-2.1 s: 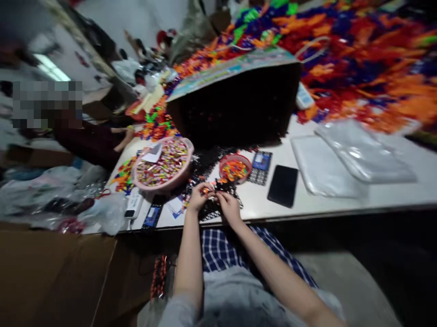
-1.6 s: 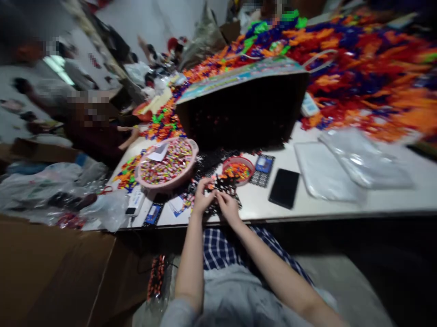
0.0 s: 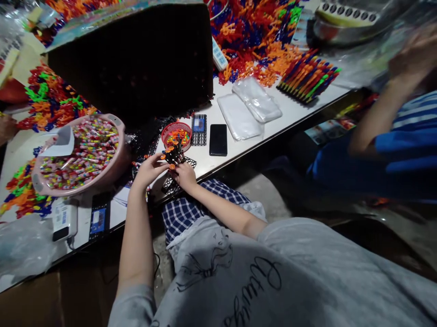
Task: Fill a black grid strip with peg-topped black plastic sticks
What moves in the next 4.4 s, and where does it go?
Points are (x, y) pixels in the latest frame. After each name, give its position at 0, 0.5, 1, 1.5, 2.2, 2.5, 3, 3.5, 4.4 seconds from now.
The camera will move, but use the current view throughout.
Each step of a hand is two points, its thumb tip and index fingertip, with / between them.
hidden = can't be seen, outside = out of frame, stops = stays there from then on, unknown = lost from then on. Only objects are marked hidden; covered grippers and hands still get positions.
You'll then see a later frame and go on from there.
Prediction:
black grid strip with a row of sticks: (174, 161) (174, 161) (174, 160) (175, 159) (172, 160) (172, 161) (173, 161) (177, 162) (188, 158)
left hand: (170, 165)/(167, 153) (172, 162)/(173, 153) (169, 164)/(168, 154) (169, 158)/(163, 146) (170, 166)/(159, 165) (169, 167)/(163, 169) (173, 164)/(158, 160) (152, 199)/(148, 194) (148, 188)/(145, 181)
right hand: (170, 172)/(172, 171) (173, 172)/(175, 172) (173, 170)/(176, 172) (175, 171)/(177, 173) (175, 173)/(176, 174) (176, 173)/(176, 173) (176, 173)/(177, 173) (178, 173)/(179, 173) (192, 167)/(189, 165)

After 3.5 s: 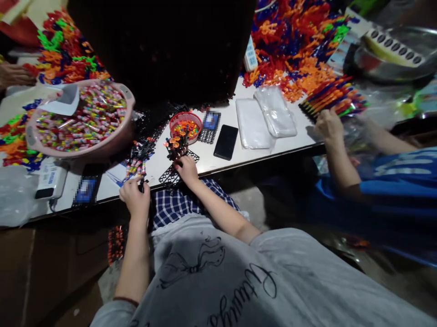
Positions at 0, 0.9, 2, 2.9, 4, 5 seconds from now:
black grid strip with a row of sticks: (178, 153) (190, 151) (191, 149) (192, 146) (187, 145) (191, 148)
left hand: (145, 183)/(141, 177) (143, 170)/(142, 163) (192, 147)/(197, 134) unknown
right hand: (176, 164)/(177, 163) (192, 161)/(190, 159) (192, 160)/(192, 157) (190, 161)/(189, 160) (185, 154)/(189, 150) (191, 153)/(191, 151)

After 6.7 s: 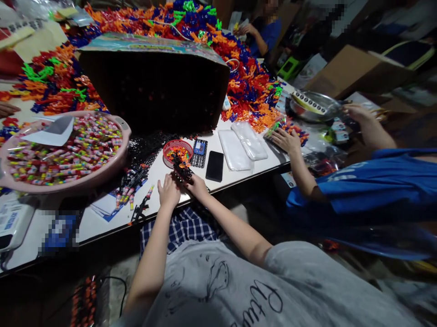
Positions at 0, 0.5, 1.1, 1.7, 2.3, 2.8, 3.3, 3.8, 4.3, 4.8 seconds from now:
black grid strip with a row of sticks: (182, 175) (175, 173) (165, 173) (176, 168) (183, 180) stops
black stick with orange peg: (142, 207) (142, 207) (142, 207) (142, 207) (142, 207) (143, 205) (144, 203) (143, 210) (146, 192) (163, 171)
right hand: (183, 183)/(184, 180) (174, 177)/(176, 177) (169, 180)/(164, 178) (180, 175)/(181, 170) (186, 181)/(187, 178) (187, 178)/(188, 176) (192, 191)/(186, 185) (162, 215)/(159, 216) (170, 203)/(166, 200) (198, 190)/(192, 190)

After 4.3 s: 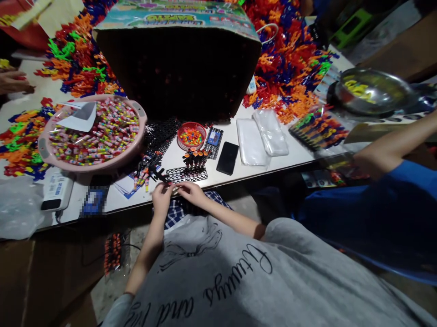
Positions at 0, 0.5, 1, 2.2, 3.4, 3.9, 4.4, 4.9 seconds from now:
black stick with orange peg: (159, 178) (176, 159) (179, 159) (181, 161) (184, 159) stops
left hand: (174, 182)/(172, 183) (182, 165)/(181, 166) (183, 167)/(182, 167) (185, 169)/(183, 169) (192, 165)/(191, 163) (192, 162)/(189, 153) (193, 161)/(190, 152) (195, 158)/(190, 152)
right hand: (180, 190)/(176, 186) (207, 180)/(201, 180) (216, 172)/(210, 171) (214, 171)/(209, 171) (210, 173)/(206, 172) stops

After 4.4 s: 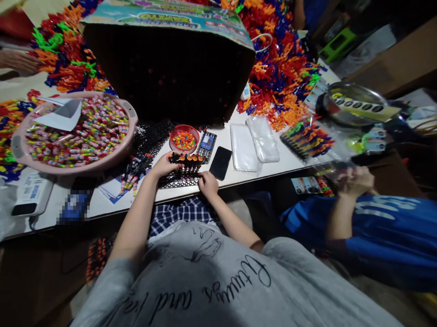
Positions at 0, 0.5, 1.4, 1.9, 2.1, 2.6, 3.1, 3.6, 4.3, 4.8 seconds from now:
black stick with orange peg: hidden hidden (132, 186) (151, 180) (158, 178) (155, 170) (161, 164) (166, 159) (165, 156) (165, 155)
left hand: (185, 166)/(182, 157) (187, 163)/(182, 157) (140, 191)/(136, 188) unknown

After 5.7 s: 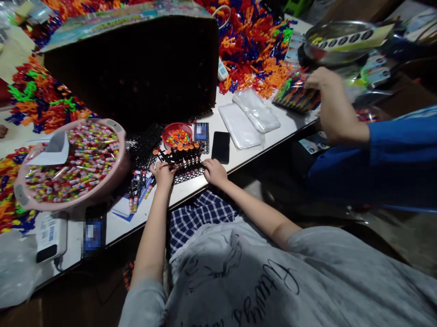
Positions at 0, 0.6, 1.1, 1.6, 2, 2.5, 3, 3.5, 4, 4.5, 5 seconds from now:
black stick with orange peg: hidden (139, 190) (141, 182) (148, 187) (152, 170) (153, 165) (156, 164) (157, 167) (160, 168) stops
left hand: (176, 168)/(172, 170) (167, 173)/(165, 170) (149, 188)/(150, 187) (160, 186)/(157, 188) (167, 170)/(163, 172) (171, 170)/(166, 171) (170, 172)/(169, 171) (170, 174)/(170, 174) (171, 176)/(172, 174) (141, 200)/(136, 191) unknown

